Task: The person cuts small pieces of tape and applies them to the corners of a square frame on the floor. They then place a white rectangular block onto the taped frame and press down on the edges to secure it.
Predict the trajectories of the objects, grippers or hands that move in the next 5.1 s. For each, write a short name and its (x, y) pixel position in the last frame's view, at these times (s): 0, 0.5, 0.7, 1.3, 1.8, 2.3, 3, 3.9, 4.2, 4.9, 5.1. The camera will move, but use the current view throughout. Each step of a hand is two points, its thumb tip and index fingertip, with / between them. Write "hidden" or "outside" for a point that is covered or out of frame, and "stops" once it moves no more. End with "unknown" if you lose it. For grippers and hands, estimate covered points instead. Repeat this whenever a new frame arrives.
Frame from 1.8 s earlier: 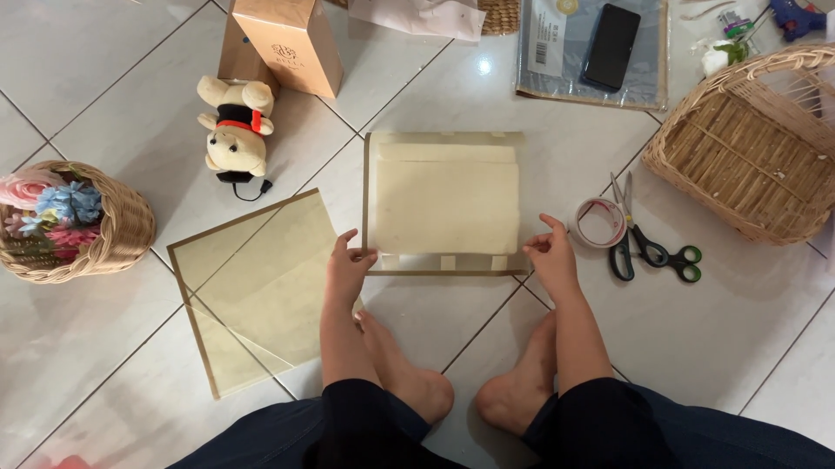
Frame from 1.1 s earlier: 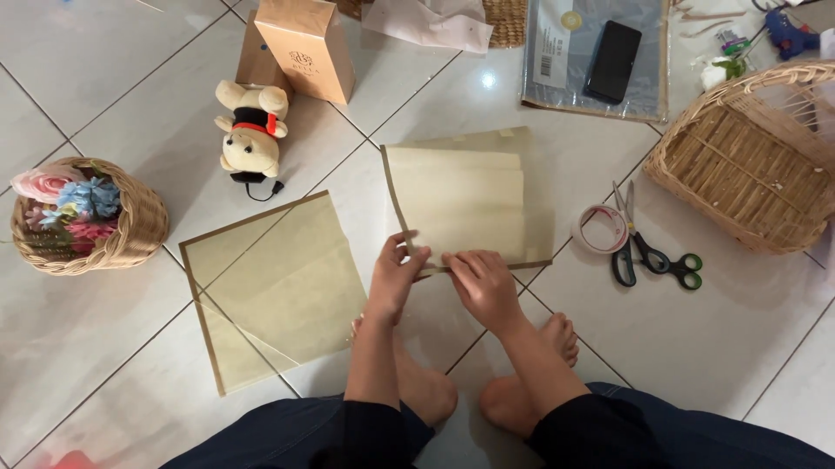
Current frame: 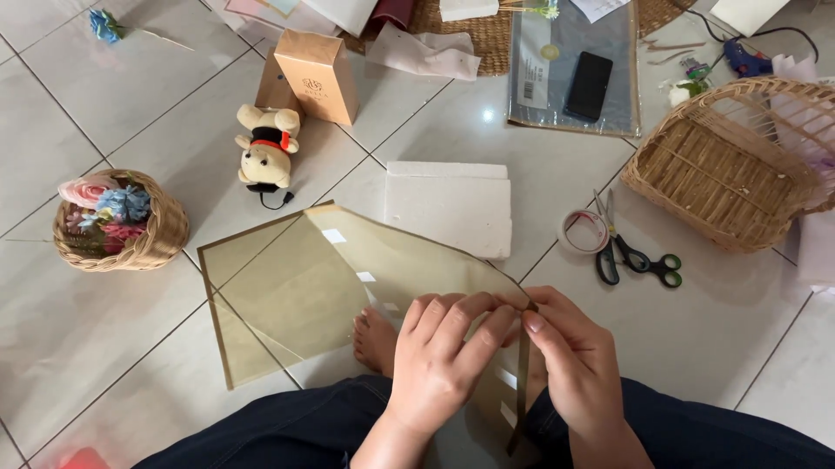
translucent gold-edged sheet with tape squares: (424, 280) (433, 272) (433, 263) (431, 265) (437, 267) (429, 265) (415, 269) (417, 263) (437, 254) (624, 155) (651, 133)
small white square of tape backing: hidden hidden hidden hidden hidden hidden hidden hidden (498, 300) (331, 257) (331, 257)
left hand: (498, 318)/(509, 308) (494, 316)/(503, 313) (492, 316)/(500, 319) (499, 314)/(501, 309) (488, 313)/(493, 311) (489, 311)/(493, 314) (484, 315)/(490, 315) (484, 310)/(496, 308) (483, 316)/(488, 310) (438, 235)/(374, 234) (443, 232)/(378, 227)
right hand: (530, 314)/(509, 344) (523, 314)/(494, 310) (523, 315)/(495, 301) (523, 317)/(493, 305) (521, 317)/(489, 312) (513, 317)/(487, 302) (513, 321)/(488, 308) (510, 303)/(489, 307) (541, 269)/(531, 290) (734, 235)/(717, 219) (760, 242)/(738, 221)

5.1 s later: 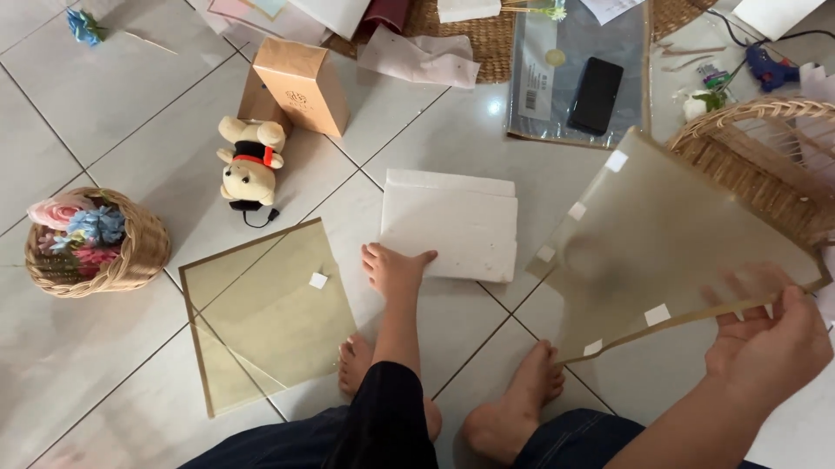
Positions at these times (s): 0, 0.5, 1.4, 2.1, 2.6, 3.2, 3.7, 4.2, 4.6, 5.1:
translucent gold-edged sheet with tape squares: (659, 245) (638, 257) (506, 243) (433, 256) stops
white rectangular foam block: (449, 225) (392, 165) (364, 223) (405, 235) (483, 183) (447, 224) (557, 154) (487, 194) (458, 213) (453, 224)
left hand: (436, 253)/(369, 247) (369, 232)/(371, 205) (404, 268)/(408, 258) (471, 298)/(481, 288) (318, 269)/(322, 258) (354, 266)/(364, 258) (416, 297)/(426, 287) (421, 285)/(423, 284) (356, 289)/(363, 280) (355, 286)/(356, 281)
right hand: (782, 300)/(758, 273) (757, 290)/(733, 270) (585, 277)/(574, 281) (489, 268)/(497, 245) (554, 222)/(563, 203) (517, 240)/(521, 222) (613, 232)/(618, 217) (554, 238)/(558, 224) (527, 239)/(529, 225) (525, 245)/(527, 230)

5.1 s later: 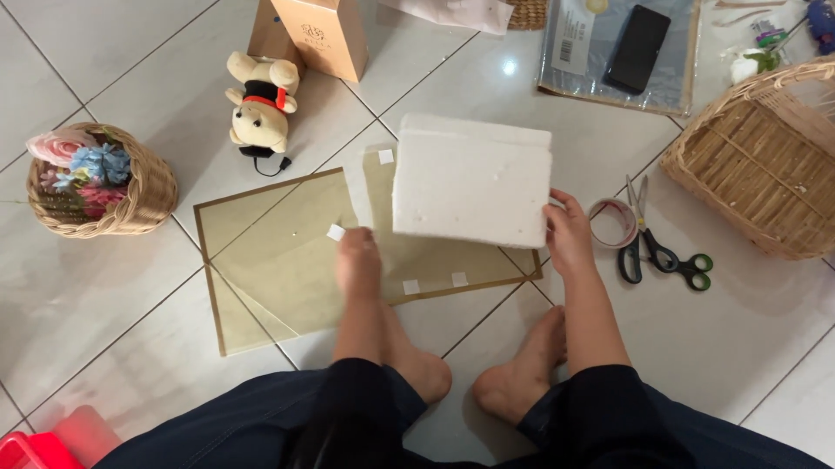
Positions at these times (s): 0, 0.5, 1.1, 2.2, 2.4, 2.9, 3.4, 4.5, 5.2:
white rectangular foam block: (471, 181) (453, 208) (450, 209) (440, 204) stops
left hand: (365, 241)/(366, 236) (378, 244)/(380, 231) (379, 241)/(374, 229) (438, 272)/(448, 256) stops
right hand: (546, 206)/(549, 191) (524, 216)/(525, 201) (535, 214)/(547, 202) (465, 279)/(465, 277) (464, 279)/(461, 272) stops

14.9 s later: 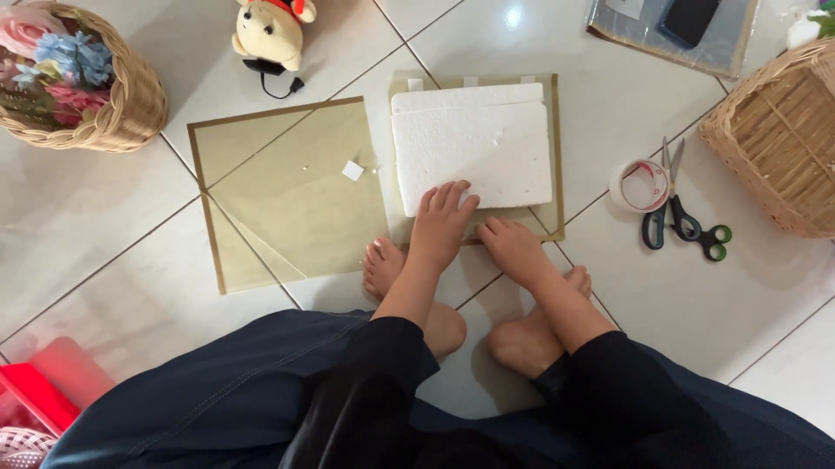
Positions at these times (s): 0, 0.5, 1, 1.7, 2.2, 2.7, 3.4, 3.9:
left hand: (458, 230)/(472, 204) (457, 231)/(470, 203) (455, 219)/(455, 193) (407, 234)/(402, 221) (399, 229)/(401, 221) stops
right hand: (486, 241)/(484, 235) (488, 240)/(484, 237) (484, 294)/(489, 290) (425, 242)/(435, 229) (425, 241)/(439, 233) (431, 242)/(437, 243) stops

